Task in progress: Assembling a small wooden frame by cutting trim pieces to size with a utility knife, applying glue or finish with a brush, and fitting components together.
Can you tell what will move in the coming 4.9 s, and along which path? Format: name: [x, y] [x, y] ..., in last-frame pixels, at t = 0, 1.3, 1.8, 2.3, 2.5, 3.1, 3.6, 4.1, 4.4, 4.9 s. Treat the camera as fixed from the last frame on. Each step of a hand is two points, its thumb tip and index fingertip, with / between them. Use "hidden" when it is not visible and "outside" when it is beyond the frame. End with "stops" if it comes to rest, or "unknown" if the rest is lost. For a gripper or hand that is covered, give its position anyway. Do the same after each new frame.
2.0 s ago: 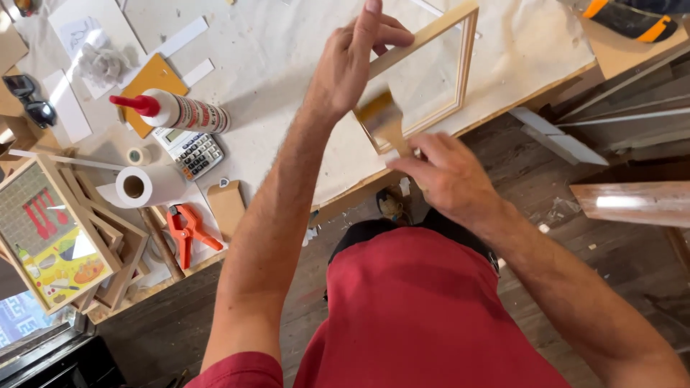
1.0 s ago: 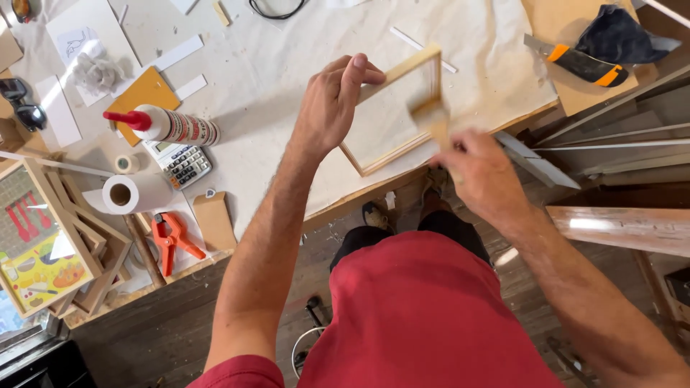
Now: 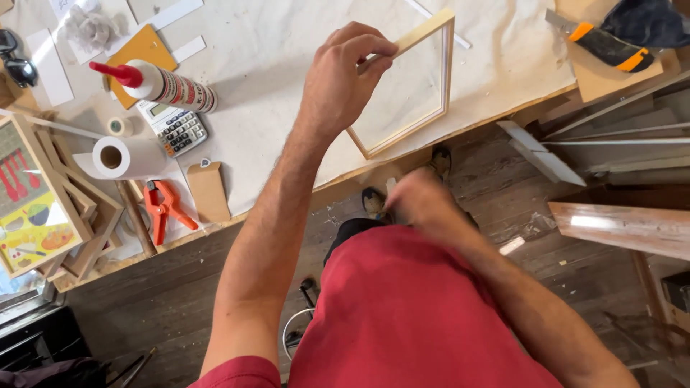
small wooden frame: [399, 86] [395, 81] [340, 107] [363, 92] stops
wooden-handled paintbrush: hidden [587, 32] outside outside outside stops
white backing board: [95, 15] [95, 15] [95, 15] [95, 15] [95, 15] [95, 15] outside outside outside outside
left hand: [392, 58]/[395, 50] [374, 54]/[373, 40] [287, 128]/[284, 126] [282, 109]/[267, 102] [280, 107]/[265, 98] [258, 96]/[247, 93] [253, 106]/[239, 102] [255, 108]/[240, 105] [257, 107]/[242, 104] [266, 102]/[248, 101]
right hand: [411, 201]/[407, 205] [581, 71]/[577, 68] [506, 23]/[500, 3] [511, 27]/[507, 7] [520, 13]/[521, 1] outside [125, 10]/outside outside outside outside

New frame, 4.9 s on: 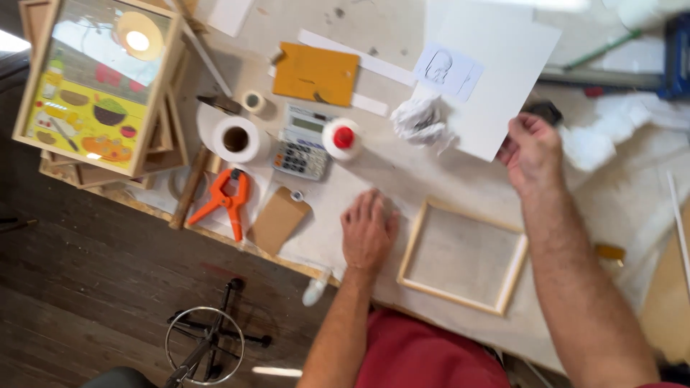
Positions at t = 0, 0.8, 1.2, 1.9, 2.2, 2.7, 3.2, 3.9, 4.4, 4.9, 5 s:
white backing board: [485, 78] [490, 233] [474, 258] stops
crumpled white rag: [423, 122] [306, 197] [312, 199] stops
card with striped cat drawing: [442, 69] [442, 69] [433, 241] [362, 239] [375, 224] [388, 205] [392, 202] [388, 200] [391, 211] [442, 274] [449, 269]
card with stretching cat drawing: hidden hidden hidden hidden hidden hidden outside [337, 9] [513, 253] [478, 263] [478, 263]
left hand: [394, 212]/[382, 197] [349, 220]/[351, 206] [439, 253]/[427, 241] [362, 255]/[359, 253] [377, 247]/[360, 226] [383, 212]/[371, 199] [387, 211]/[379, 199] [384, 212]/[379, 202] [383, 214]/[376, 203] [433, 265]/[421, 243] [444, 266]/[433, 242]
right hand: [510, 118]/[513, 116] [524, 267]/[523, 265] [510, 293]/[511, 290] [527, 308]/[531, 302] [510, 304]/[511, 296] [444, 153]/[447, 145] outside [346, 17]/[351, 22] [517, 263]/[518, 256] [524, 296]/[520, 275] [516, 294]/[513, 274]

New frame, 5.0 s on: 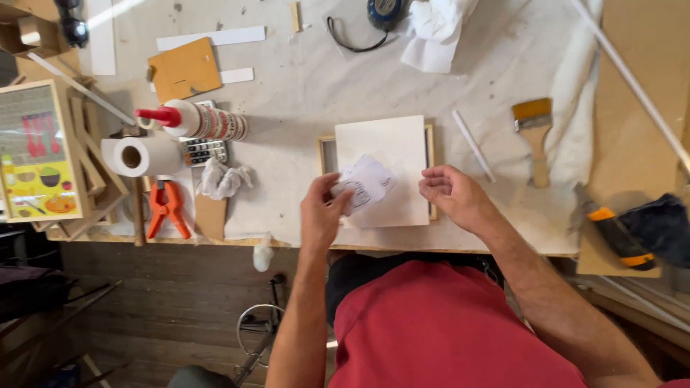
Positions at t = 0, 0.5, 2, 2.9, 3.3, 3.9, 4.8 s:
card with striped cat drawing: [351, 195] [352, 181] [359, 219] [349, 196] stops
card with sitting cat drawing: [362, 180] [362, 180] [377, 236] [406, 213] [368, 224] [365, 227] [361, 229]
card with stretching cat drawing: [373, 176] [375, 184] [373, 229] [414, 208] [378, 219] [364, 216] [355, 231]
left hand: [350, 194]/[335, 176] [341, 198]/[332, 179] [353, 209]/[347, 191] [337, 204]/[334, 195] [357, 216]/[361, 210] [352, 217]/[356, 211] [361, 230]/[359, 208]
right hand: [422, 192]/[424, 174] [387, 195]/[401, 178] [373, 208]/[372, 194] [418, 203]/[424, 183] [391, 207]/[394, 198] [381, 215]/[392, 193] [339, 262]/[365, 211]

